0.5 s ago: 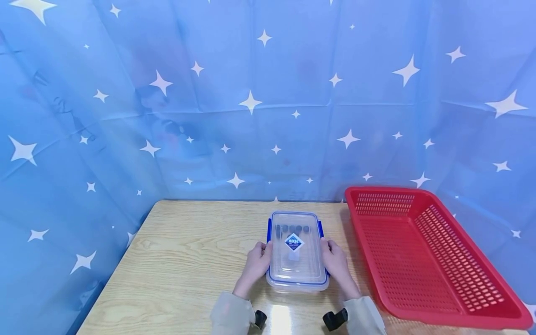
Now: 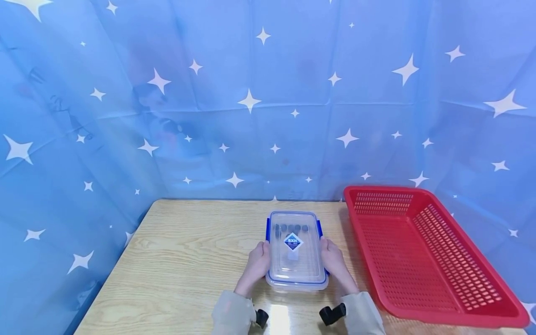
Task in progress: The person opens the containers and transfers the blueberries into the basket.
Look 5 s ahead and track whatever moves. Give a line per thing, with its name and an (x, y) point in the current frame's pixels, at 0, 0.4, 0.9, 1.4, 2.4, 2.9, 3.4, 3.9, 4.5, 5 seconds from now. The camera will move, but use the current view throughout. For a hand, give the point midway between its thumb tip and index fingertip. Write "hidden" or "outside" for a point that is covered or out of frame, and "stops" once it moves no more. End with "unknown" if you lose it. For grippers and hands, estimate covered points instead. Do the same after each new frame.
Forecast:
clear plastic lid with blue trim: (296, 248) (297, 247) (295, 247) (296, 247) (295, 247) (289, 240) (262, 241) (224, 254) (207, 275) (207, 286)
left hand: (276, 246) (274, 247) (272, 250) (272, 253) (279, 246) (272, 239) (244, 239) (206, 251) (189, 271) (190, 282)
right hand: (329, 241) (330, 242) (330, 240) (334, 249) (326, 245) (321, 237) (295, 240) (259, 255) (239, 281) (237, 294)

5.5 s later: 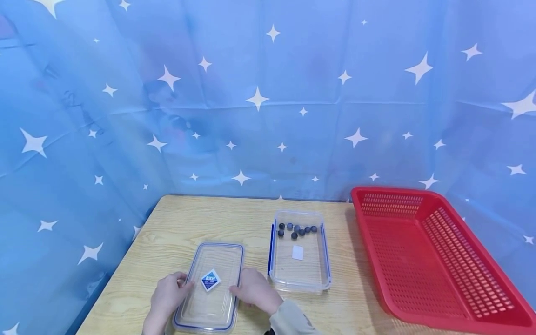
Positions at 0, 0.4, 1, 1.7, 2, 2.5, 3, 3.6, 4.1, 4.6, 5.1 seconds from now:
blueberry: (294, 235) (294, 235) (294, 235) (294, 235) (294, 235) (294, 236) (294, 240) (291, 233) (300, 214) (324, 201) (359, 201)
left hand: (195, 282) (197, 266) (237, 245) (275, 242) (280, 245) stops
right hand: (241, 292) (244, 271) (283, 227) (295, 222) (297, 226) (300, 232) (300, 239) (298, 232) (308, 212) (334, 198) (369, 197)

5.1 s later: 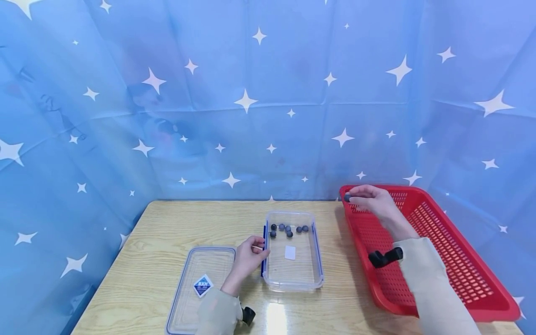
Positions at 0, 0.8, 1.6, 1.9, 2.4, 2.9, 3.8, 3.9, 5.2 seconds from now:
blueberry: (348, 198) (374, 213) hidden hidden hidden hidden hidden hidden hidden
right hand: (357, 195) (382, 210) (377, 204) (371, 198) (351, 193) (324, 198) (292, 217) (290, 219) (282, 235)

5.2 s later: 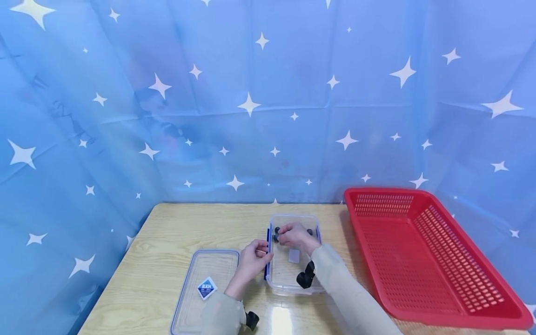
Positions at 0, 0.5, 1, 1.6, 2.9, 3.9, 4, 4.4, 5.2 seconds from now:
blueberry: (276, 238) (276, 239) (277, 243) (278, 234) (344, 202) (385, 211) (386, 214) (384, 222) (375, 245)
right hand: (285, 237) (284, 241) (284, 245) (285, 235) (350, 203) (394, 213) (395, 215) (394, 221) (363, 206)

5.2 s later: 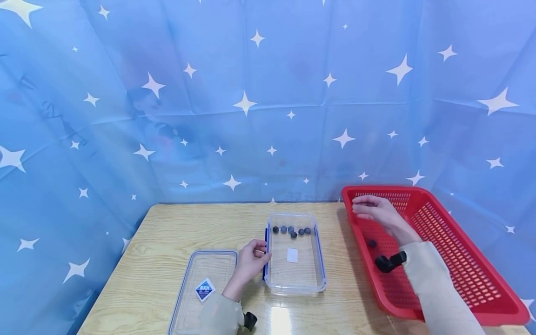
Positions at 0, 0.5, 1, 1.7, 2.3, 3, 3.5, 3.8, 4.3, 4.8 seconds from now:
blueberry: (294, 234) (294, 234) (294, 234) (294, 234) (294, 234) (292, 236) (290, 235) (288, 228) (309, 206) (344, 198)
right hand: (360, 205) (328, 204) (307, 211) (299, 221) (297, 230) (300, 236) (297, 237) (294, 226) (316, 203) (352, 195)

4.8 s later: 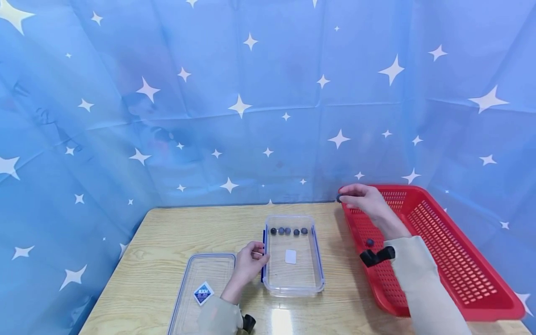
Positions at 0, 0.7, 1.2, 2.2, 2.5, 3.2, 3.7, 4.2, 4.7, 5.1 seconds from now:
blueberry: (339, 198) (375, 200) (387, 209) (369, 235) stops
right hand: (348, 195) (383, 198) (399, 206) (372, 199) (348, 196) (307, 209) (289, 219) (283, 225) (279, 228) (280, 233)

